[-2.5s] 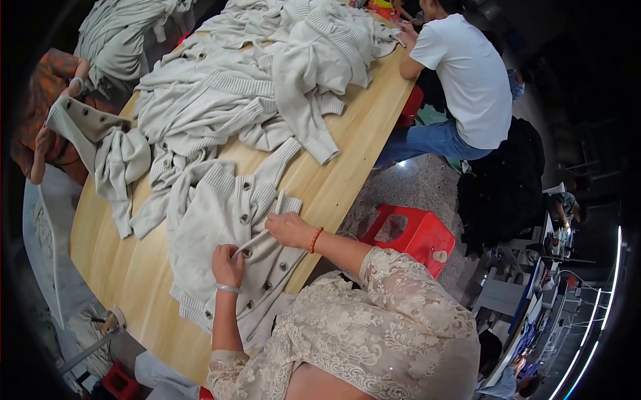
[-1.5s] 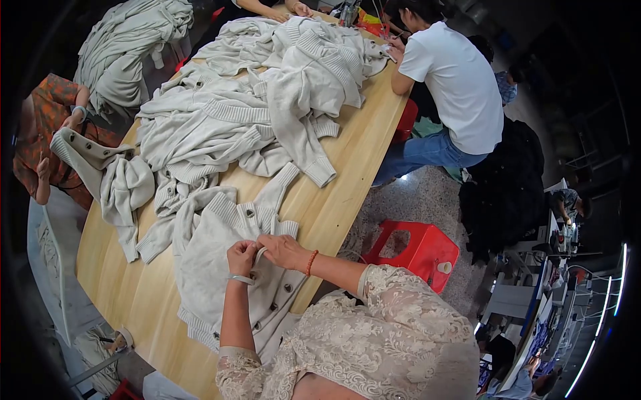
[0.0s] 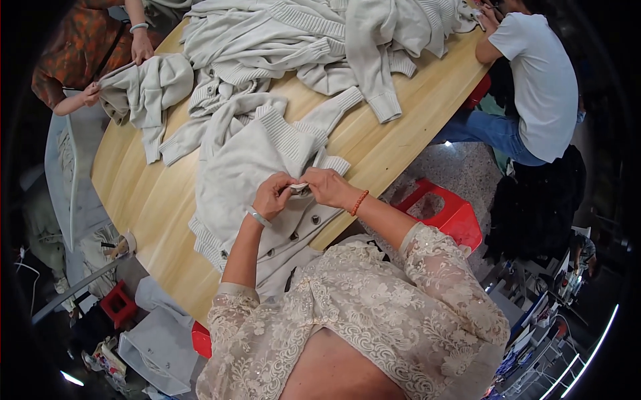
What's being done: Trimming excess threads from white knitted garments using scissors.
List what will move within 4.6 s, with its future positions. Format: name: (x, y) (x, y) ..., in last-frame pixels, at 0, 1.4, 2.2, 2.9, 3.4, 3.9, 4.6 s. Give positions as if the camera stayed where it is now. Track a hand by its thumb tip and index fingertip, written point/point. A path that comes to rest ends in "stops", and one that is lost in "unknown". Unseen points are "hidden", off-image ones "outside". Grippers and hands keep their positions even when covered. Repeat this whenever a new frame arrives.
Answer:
white knitted cardigan with dark buttons: (250, 175) (245, 167) (253, 167) (242, 189) (245, 198) (310, 220) (75, 198)
left hand: (289, 187)/(294, 184) (296, 147)/(293, 151) (301, 170)/(303, 165) (307, 181)/(310, 175) (264, 210)/(260, 200) (309, 252)/(254, 203) (35, 243)/(31, 224)
right hand: (311, 184)/(304, 181) (309, 168)/(309, 162) (319, 171)/(313, 164) (320, 180)/(318, 181) (325, 185)/(311, 152) (318, 223)/(296, 186) (254, 164)/(250, 150)

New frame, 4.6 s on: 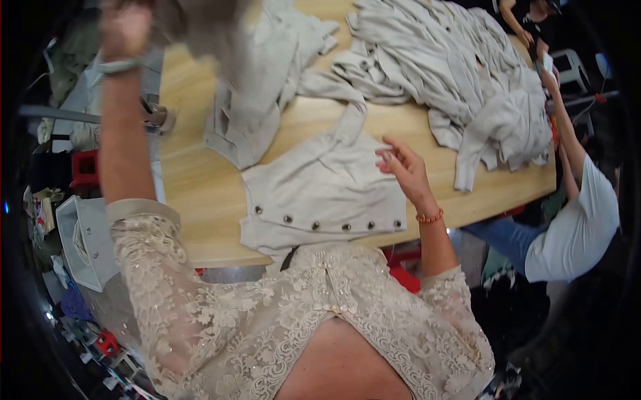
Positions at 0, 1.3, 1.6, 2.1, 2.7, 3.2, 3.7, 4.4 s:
white knitted cardigan with dark buttons: (322, 192) (333, 182) (334, 193) (327, 183) (327, 183) (342, 187) (326, 176) (324, 173)
left hand: (110, 16)/outside (265, 190)/(271, 182) (246, 153)/(251, 142) (259, 218)/(251, 203) (252, 220)/(249, 213) (257, 195)/(258, 188) (274, 192)/(272, 187) (259, 180)/(260, 169)
right hand: (384, 155)/(382, 142) (401, 202)/(395, 191) (429, 136)/(424, 124) (393, 185)/(399, 182) (397, 189)/(399, 189) (456, 174)/(457, 171) (324, 195)/(320, 179) (280, 198)/(280, 193)

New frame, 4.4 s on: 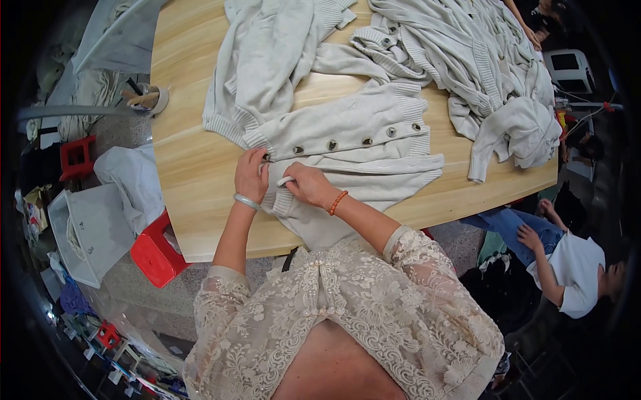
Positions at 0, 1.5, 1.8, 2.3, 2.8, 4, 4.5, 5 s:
white knitted cardigan with dark buttons: (335, 155) (357, 154) (361, 152) (347, 159) (350, 159) (348, 166) (345, 160) (354, 158)
left hand: (263, 165)/(265, 153) (281, 180)/(283, 176) (283, 179)/(285, 177) (266, 181)/(267, 176) (301, 161)/(300, 157) (307, 176)/(309, 173) (324, 167)/(326, 158) (330, 161)/(324, 159)
right hand: (289, 184)/(288, 178) (302, 186)/(294, 180) (304, 184)/(295, 178) (321, 182)/(323, 180) (317, 182)/(321, 176) (326, 184)/(322, 182) (346, 177)/(345, 173) (340, 177)/(342, 166)

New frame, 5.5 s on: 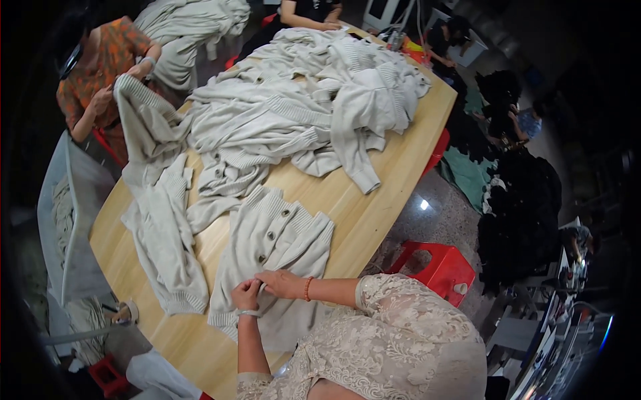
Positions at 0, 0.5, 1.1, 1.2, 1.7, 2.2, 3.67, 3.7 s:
white knitted cardigan with dark buttons: (272, 262) (275, 263) (274, 265) (272, 267) (269, 271) (269, 269) (273, 276) (272, 276)
left hand: (257, 280)/(257, 280) (258, 287)/(258, 282) (255, 292)/(257, 288) (254, 292)/(256, 289) (260, 286)/(255, 283) (275, 261)/(275, 264) (276, 284)/(268, 285) (275, 282)/(267, 282)
right hand: (266, 289)/(257, 275) (267, 289)/(264, 281) (269, 287)/(264, 288) (268, 289)/(265, 289) (286, 272)/(285, 269) (285, 271)/(281, 264) (301, 266)/(302, 265) (302, 265)/(303, 264)

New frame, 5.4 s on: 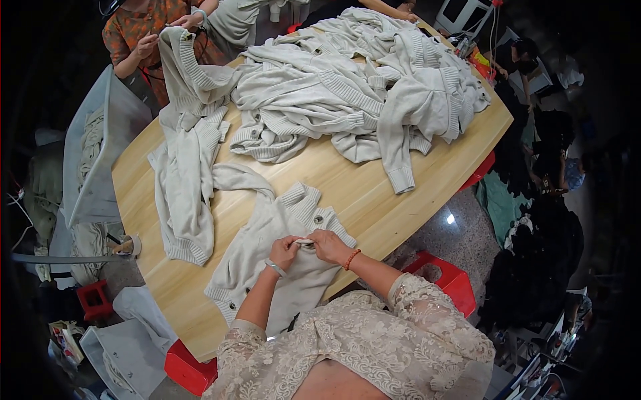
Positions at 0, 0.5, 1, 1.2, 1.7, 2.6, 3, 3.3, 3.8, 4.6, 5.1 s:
white knitted cardigan with dark buttons: (280, 255) (281, 255) (279, 256) (280, 252) (274, 253) (274, 264) (272, 264) (275, 265) (282, 266) (297, 231) (345, 247)
left hand: (297, 244)/(303, 240) (304, 244)/(299, 243) (325, 225)/(322, 217) (328, 224)/(325, 224) (330, 235)/(330, 228) (326, 232)/(325, 228) (311, 234)/(311, 228) (311, 232)/(311, 226) (280, 266)/(258, 253) (305, 273)/(244, 238) (369, 279)/(366, 243)
right hand: (314, 244)/(309, 243) (323, 244)/(325, 238) (339, 234)/(338, 230) (335, 237)/(335, 230) (333, 235)/(332, 225) (339, 233)/(336, 235) (320, 241)/(324, 241) (319, 241)/(322, 233) (355, 211)/(351, 205) (306, 227)/(301, 211) (305, 212)/(304, 211)

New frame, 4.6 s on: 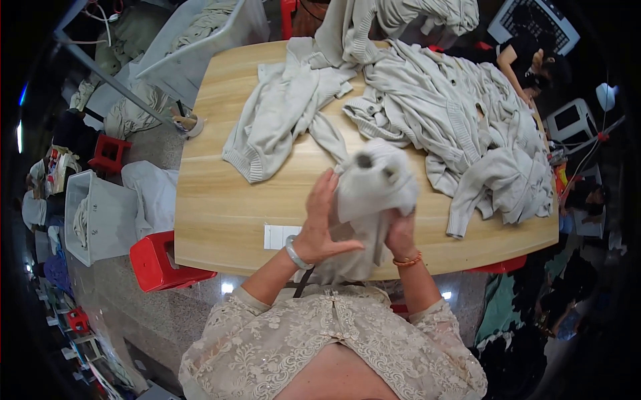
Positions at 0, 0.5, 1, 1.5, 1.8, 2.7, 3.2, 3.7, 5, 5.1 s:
white knitted cardigan with dark buttons: (366, 205) (399, 242) (330, 220) (209, 17) (209, 17) hidden hidden hidden hidden hidden
white knitted cardigan with dark buttons: (280, 112) (280, 112) (280, 112) (280, 112) (284, 110) (307, 190) (313, 210) (310, 214) (306, 218) (306, 222)
left hand: (362, 241)/(339, 177) (410, 277)/(421, 248) (317, 175)/(330, 181) (244, 69)/(233, 59) (284, 165)/(282, 139) (253, 221)/(266, 207) (273, 233)/(276, 224) (272, 263)/(277, 254) (233, 240)/(234, 233) (229, 250)/(230, 244)
right hand: (383, 205)/(388, 190) (398, 191)/(391, 191) (376, 208)/(377, 206) (354, 207)/(357, 204) (343, 212)/(348, 207) (366, 219)/(370, 204) (361, 191)/(372, 181) (376, 201)/(374, 194) (443, 211)/(435, 199) (445, 229)/(436, 219)

